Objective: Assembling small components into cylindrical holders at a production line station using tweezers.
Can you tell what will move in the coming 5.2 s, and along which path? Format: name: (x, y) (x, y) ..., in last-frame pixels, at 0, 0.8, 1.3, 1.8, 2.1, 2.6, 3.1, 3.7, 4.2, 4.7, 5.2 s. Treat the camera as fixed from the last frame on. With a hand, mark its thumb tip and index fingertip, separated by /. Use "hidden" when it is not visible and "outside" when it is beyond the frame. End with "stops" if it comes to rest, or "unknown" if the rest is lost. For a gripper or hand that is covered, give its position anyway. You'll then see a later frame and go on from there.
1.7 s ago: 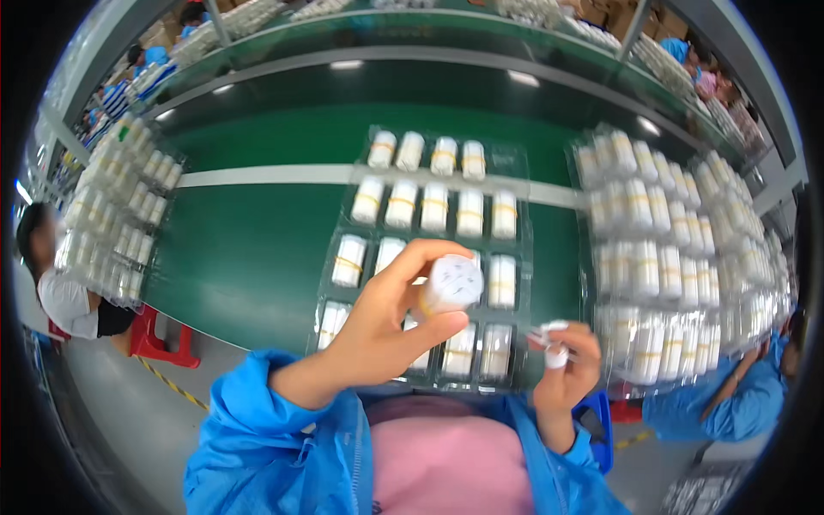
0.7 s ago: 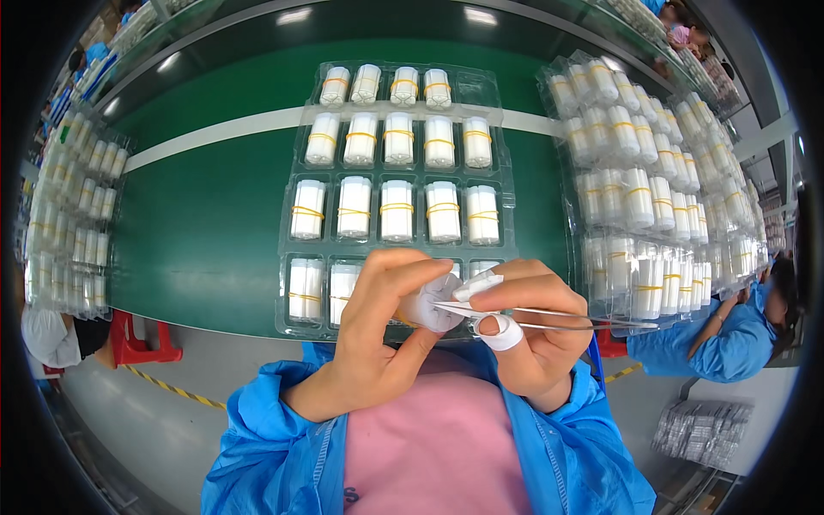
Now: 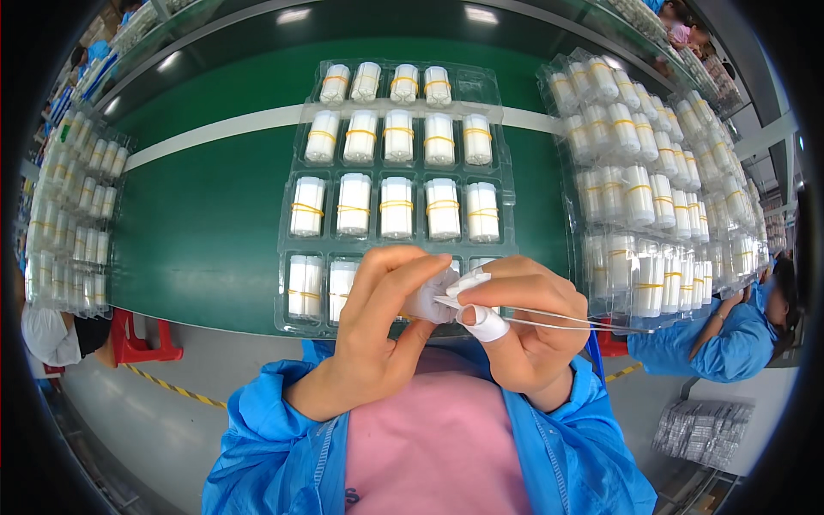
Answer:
white cylindrical bundle with yellow rubber band: (431, 295) (427, 303) (433, 311) (432, 310) (432, 311) (431, 311) (424, 311) (431, 312) (437, 315) stops
metal tweezers with white tips: (538, 315) (544, 312) (540, 316) (545, 316) (545, 317) (542, 326) (547, 322) (547, 323) (552, 334) (543, 355) (542, 354)
left hand: (426, 313)/(445, 260) (445, 337)/(442, 267) (445, 334)/(449, 275) (442, 334)/(446, 274) (444, 338)/(448, 275) (431, 331)/(442, 277) (441, 342)/(437, 273) (451, 352)/(442, 278) (432, 330)/(447, 277) (432, 329)/(450, 284) (426, 329)/(448, 284)
right hand: (458, 313)/(467, 290) (474, 314)/(484, 287) (472, 314)/(479, 296) (476, 313)/(482, 291) (475, 313)/(482, 295) (463, 311)/(468, 298) (479, 324)/(489, 296) (478, 326)/(488, 300) (478, 340)/(496, 308) (456, 352)/(480, 322) (457, 347)/(477, 321)

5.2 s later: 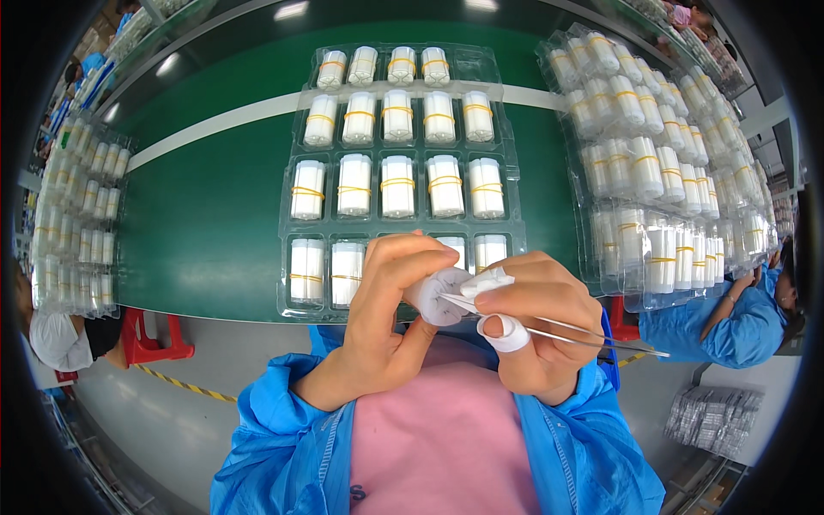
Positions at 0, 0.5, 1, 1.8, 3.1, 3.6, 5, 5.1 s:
white cylindrical bundle with yellow rubber band: (442, 296) (442, 296) (442, 295) (441, 278) (439, 311) stops
metal tweezers with white tips: (551, 328) (552, 325) (552, 325) (516, 355) (556, 314) (558, 320) stops
left hand: (431, 308)/(451, 259) (433, 311)/(450, 259) (434, 311)/(447, 258) (421, 296)/(451, 249) (460, 330)/(452, 280) stops
right hand: (460, 323)/(480, 293) (464, 321)/(481, 295) (464, 320)/(482, 295) (453, 302)/(460, 285) (472, 321)/(485, 296) (471, 320)/(486, 298) (480, 322)/(496, 296) (480, 322)/(497, 296)

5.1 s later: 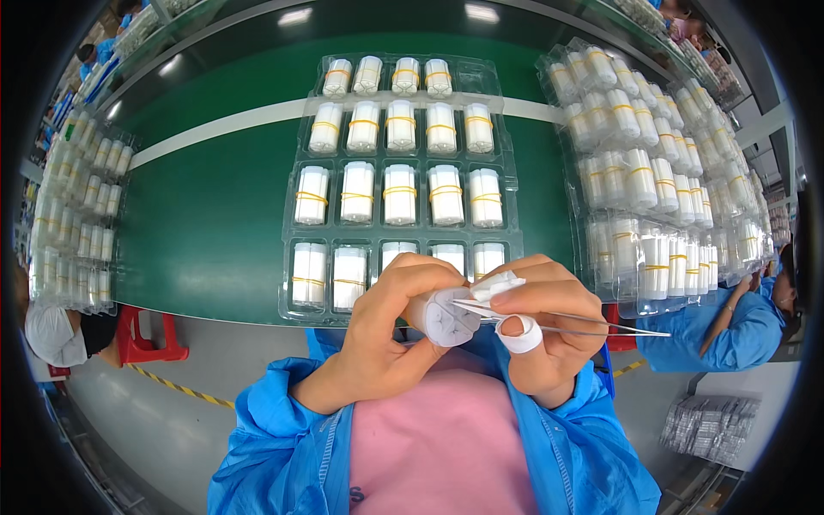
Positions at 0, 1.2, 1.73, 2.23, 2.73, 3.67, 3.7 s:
white cylindrical bundle with yellow rubber band: (444, 314) hidden (441, 314) (431, 310) (428, 305) (437, 314) (437, 315)
metal tweezers with white tips: (558, 321) (555, 325) (553, 330) (565, 325) (560, 339) (552, 337) (553, 335)
right hand: (480, 324)/(496, 299) (477, 324)/(493, 303) (471, 322)/(479, 302) (484, 325)/(500, 304) (475, 349)/(490, 317) (470, 347)/(488, 318) (468, 341)/(485, 313)

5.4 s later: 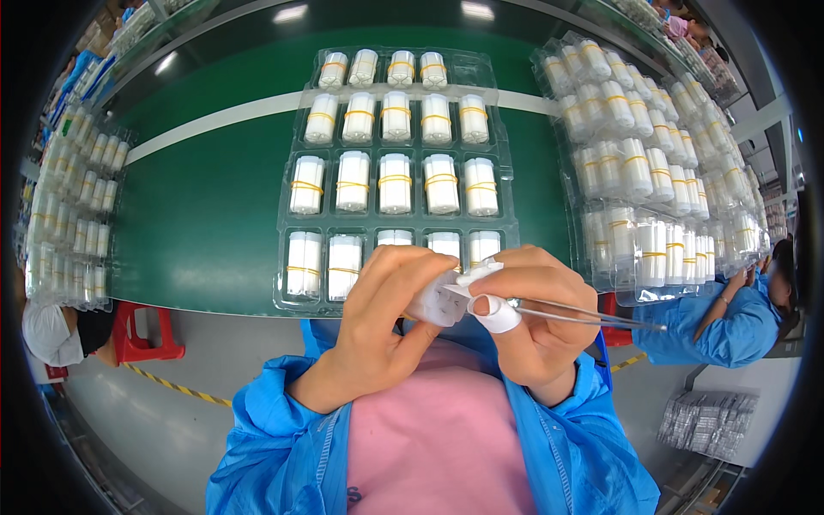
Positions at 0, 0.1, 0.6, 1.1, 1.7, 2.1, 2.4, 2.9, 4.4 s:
white cylindrical bundle with yellow rubber band: (435, 299) (434, 296) (428, 290) (422, 294) (425, 300) (432, 311) stops
metal tweezers with white tips: (551, 309) (547, 310) (516, 298) (559, 302) (560, 295) (561, 298) (563, 303) (563, 308) (556, 329)
left hand: (438, 318)/(451, 262) (434, 315)/(450, 262) (436, 318)/(441, 260) (447, 330)/(443, 259) (441, 338)/(449, 260) (449, 328)/(454, 269) (442, 326)/(450, 271) (441, 330)/(452, 276) (432, 329)/(451, 279)
right hand: (468, 299)/(477, 283) (461, 302)/(469, 283) (458, 293)/(463, 279) (476, 311)/(490, 286) (485, 301)/(496, 275) (485, 306)/(497, 281) (482, 309)/(495, 284) (487, 305)/(496, 287) (468, 308)/(473, 297)

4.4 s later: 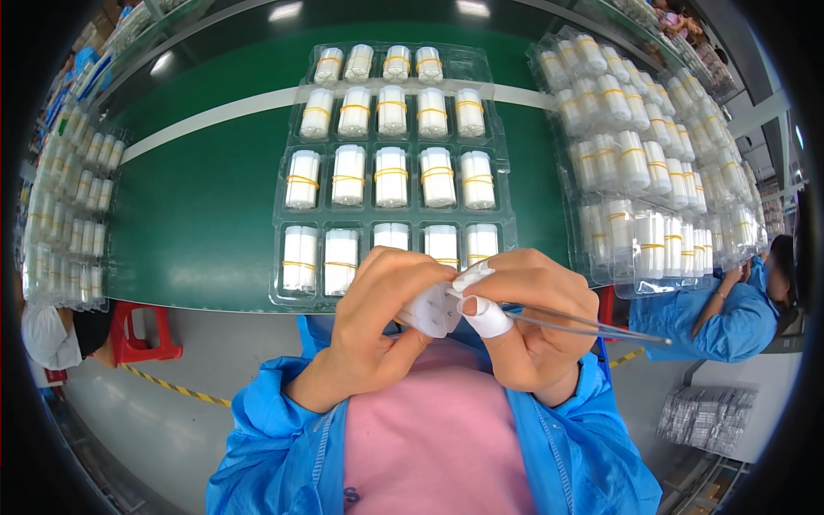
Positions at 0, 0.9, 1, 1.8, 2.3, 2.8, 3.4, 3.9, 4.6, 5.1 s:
white cylindrical bundle with yellow rubber band: (431, 308) (422, 286) (424, 284) (436, 296) stops
metal tweezers with white tips: (556, 319) (559, 300) (559, 297) (547, 330) (537, 323) (539, 318) (539, 315) (534, 321) (550, 285) (544, 295)
left hand: (429, 322)/(448, 271) (438, 328)/(432, 239) (429, 318)/(433, 237) (441, 315)/(453, 251) (437, 310)/(450, 250) (436, 311)/(448, 248) (437, 310)/(445, 247) (432, 307)/(446, 252) (437, 310)/(439, 257) (443, 313)/(445, 260)
right hand: (466, 299)/(471, 288) (479, 307)/(490, 282) (482, 304)/(493, 279) (458, 334)/(477, 301) (445, 321)/(462, 293) (452, 312)/(465, 291) (451, 310)/(468, 289) (449, 301)/(457, 286) (474, 284)/(484, 267) (462, 292)/(473, 272)

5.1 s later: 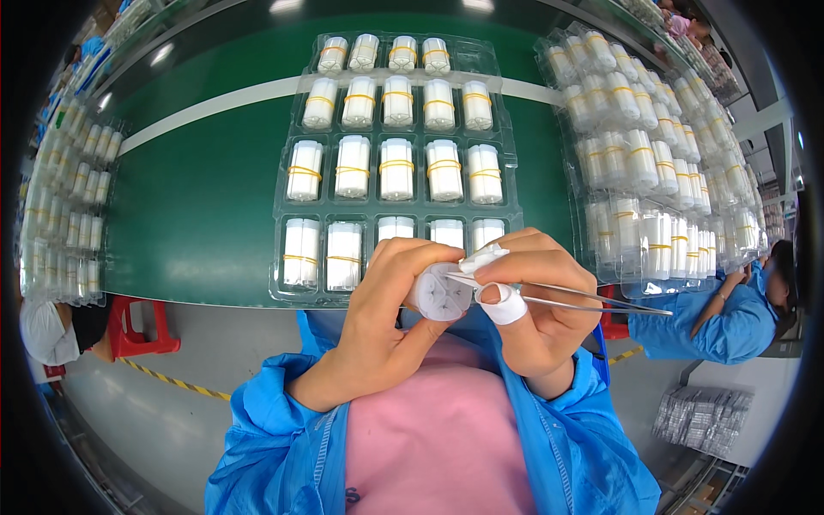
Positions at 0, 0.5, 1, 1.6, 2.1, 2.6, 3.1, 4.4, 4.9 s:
white cylindrical bundle with yellow rubber band: (439, 291) (439, 290) (440, 291) (429, 284) (434, 288) (432, 303) (428, 309) (439, 264) (441, 61)
metal tweezers with white tips: (556, 295) (553, 294) (552, 303) (574, 277) (571, 297) (561, 309) (559, 297) (568, 211) (549, 210)
left hand: (449, 310)/(453, 256) (447, 311)/(450, 256) (450, 312)/(454, 259) (441, 302)/(444, 249) (453, 315)/(453, 254) (452, 312)/(454, 267) (473, 324)/(434, 272) (492, 283)/(444, 221) (449, 83)/(445, 31)
right hand: (473, 290)/(485, 270) (475, 284)/(480, 269) (466, 288)/(474, 272) (499, 272)/(505, 262) (498, 316)/(519, 262) (487, 322)/(506, 274) (490, 309)/(506, 272) (529, 192)/(540, 180) (508, 200)/(517, 187)

